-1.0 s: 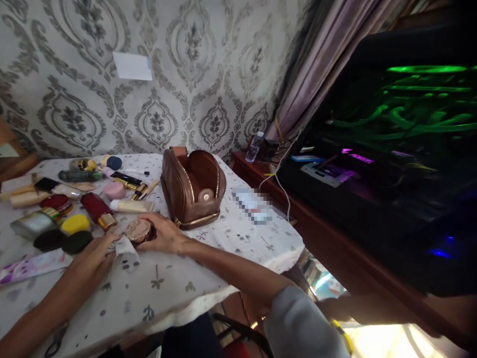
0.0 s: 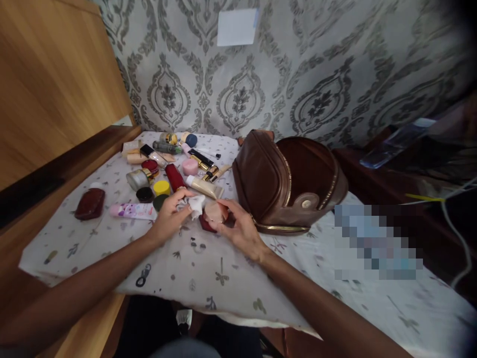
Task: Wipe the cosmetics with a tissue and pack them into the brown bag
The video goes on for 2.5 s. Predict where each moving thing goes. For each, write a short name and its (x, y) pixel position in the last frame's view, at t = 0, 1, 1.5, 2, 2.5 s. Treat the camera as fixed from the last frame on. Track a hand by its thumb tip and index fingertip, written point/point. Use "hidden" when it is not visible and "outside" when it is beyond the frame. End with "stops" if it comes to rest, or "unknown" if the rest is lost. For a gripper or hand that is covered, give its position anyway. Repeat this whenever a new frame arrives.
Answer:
red hexagonal jar with rose-gold lid: (213, 216) (218, 221) (222, 226) (217, 215) (214, 217)
white tissue: (195, 205) (207, 227) (218, 228) (200, 219) (218, 238)
left hand: (193, 204)/(197, 201) (200, 222)/(218, 224) (214, 235)/(226, 224) (203, 221)/(198, 229) (211, 235)/(212, 236)
right hand: (208, 222)/(212, 204) (202, 232)/(205, 206) (202, 237)/(207, 217) (206, 228)/(214, 204) (210, 230)/(218, 193)

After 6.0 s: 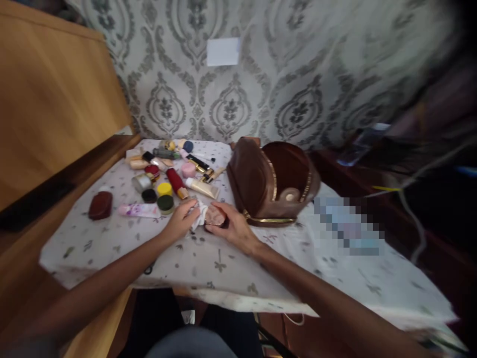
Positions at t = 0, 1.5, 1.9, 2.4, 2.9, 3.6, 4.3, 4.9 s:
white tissue: (199, 215) (95, 207) (204, 196) (211, 206) (199, 215) (212, 220) (199, 195) (208, 204)
left hand: (201, 208)/(197, 213) (95, 203)/(99, 204) (205, 196)/(207, 199) (216, 233)/(213, 210) (212, 218)/(202, 222) (219, 222)/(212, 228) (199, 193)/(202, 190) (204, 205)/(209, 203)
right hand: (206, 227)/(209, 205) (206, 227)/(209, 206) (203, 233)/(208, 208) (208, 235)/(209, 212) (209, 226)/(218, 210) (208, 232)/(207, 207) (211, 226)/(209, 205) (217, 211)/(211, 205)

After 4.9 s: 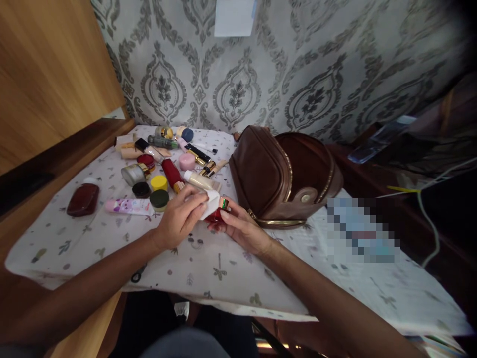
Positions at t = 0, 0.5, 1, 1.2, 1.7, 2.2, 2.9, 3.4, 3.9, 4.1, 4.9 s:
white tissue: (209, 204) (208, 211) (206, 203) (208, 205) (200, 210) (201, 203) (194, 207) (200, 207) (196, 211) (197, 211) (199, 206)
left hand: (205, 206)/(212, 202) (216, 219)/(208, 215) (205, 207)/(203, 214) (215, 219)/(209, 211) (213, 215)/(199, 213) (216, 219)/(202, 212) (215, 215)/(193, 215) (220, 228)/(202, 213) (217, 223)/(195, 220) (218, 221)/(195, 219) (203, 198)/(204, 205)
right hand: (220, 213)/(212, 204) (223, 209)/(212, 207) (224, 218)/(210, 206) (227, 209)/(214, 206) (229, 208)/(213, 205) (228, 213)/(214, 206) (227, 219)/(215, 197) (222, 233)/(208, 197) (225, 213)/(210, 205) (225, 216)/(212, 204) (233, 201)/(220, 198)

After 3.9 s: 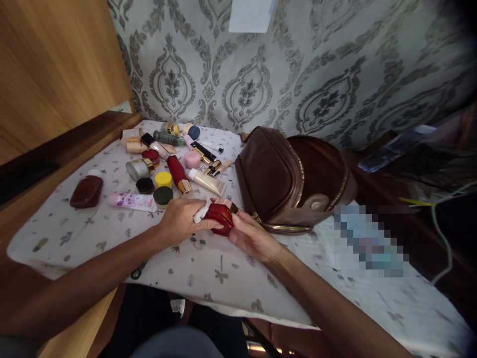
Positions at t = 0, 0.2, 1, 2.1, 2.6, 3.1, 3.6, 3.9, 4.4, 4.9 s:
red hexagonal jar with rose-gold lid: (221, 217) (222, 217) (228, 210) (231, 205) (229, 202) (225, 205) (223, 204) (220, 213) (223, 218) (219, 218)
white tissue: (201, 211) (202, 211) (205, 206) (205, 210) (204, 222) (200, 211) (220, 211) (214, 201) (216, 205) (205, 207)
left hand: (223, 225)/(199, 220) (224, 223)/(199, 218) (210, 197)/(210, 205) (211, 202)/(206, 212) (217, 207)/(210, 219) (209, 195)/(206, 203) (218, 216)/(219, 216) (212, 207)/(213, 208) (212, 207)/(215, 207) (210, 202)/(213, 206)
right hand: (232, 215)/(216, 206) (232, 218)/(218, 205) (241, 203)/(227, 199) (245, 203)/(229, 196) (240, 204)/(232, 191) (238, 198)/(221, 197) (229, 206)/(222, 204) (221, 213)/(222, 210) (211, 227)/(218, 204) (212, 228)/(218, 202)

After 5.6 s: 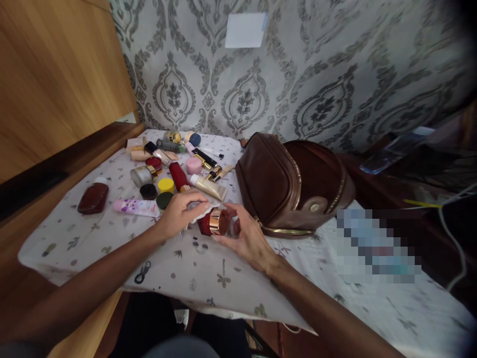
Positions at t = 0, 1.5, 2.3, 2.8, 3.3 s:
red hexagonal jar with rose-gold lid: (214, 222) (217, 226) (225, 228) (219, 231) (224, 218)
white tissue: (200, 211) (195, 215) (215, 221) (198, 224) (200, 207)
left hand: (210, 202)/(208, 210) (208, 197)/(193, 211) (225, 228)/(215, 215) (210, 218)/(199, 226) (207, 189)/(210, 196)
right hand: (211, 237)/(220, 205) (212, 239)/(222, 202) (208, 242)/(219, 195) (205, 246)/(212, 213) (237, 209)/(224, 211)

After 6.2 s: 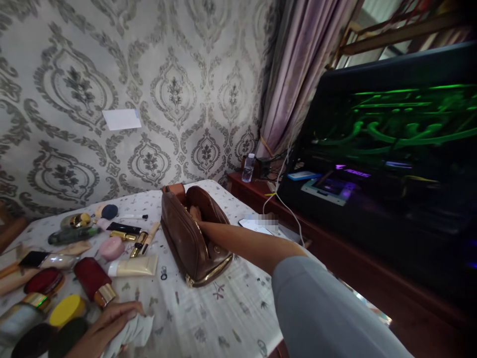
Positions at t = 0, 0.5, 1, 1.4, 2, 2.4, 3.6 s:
white tissue: (130, 334) (129, 332) (135, 342) (126, 354) (128, 350) (103, 346) (146, 294)
frosted glass jar with gold lid: (19, 320) (19, 320) (19, 320) (19, 320) outside (111, 282) (150, 307)
left hand: (136, 311)/(140, 320) (138, 308)/(142, 315) (141, 325)/(132, 346) (129, 344)/outside (128, 343)/(130, 349) (102, 329)/(104, 348) (141, 300)/(149, 292)

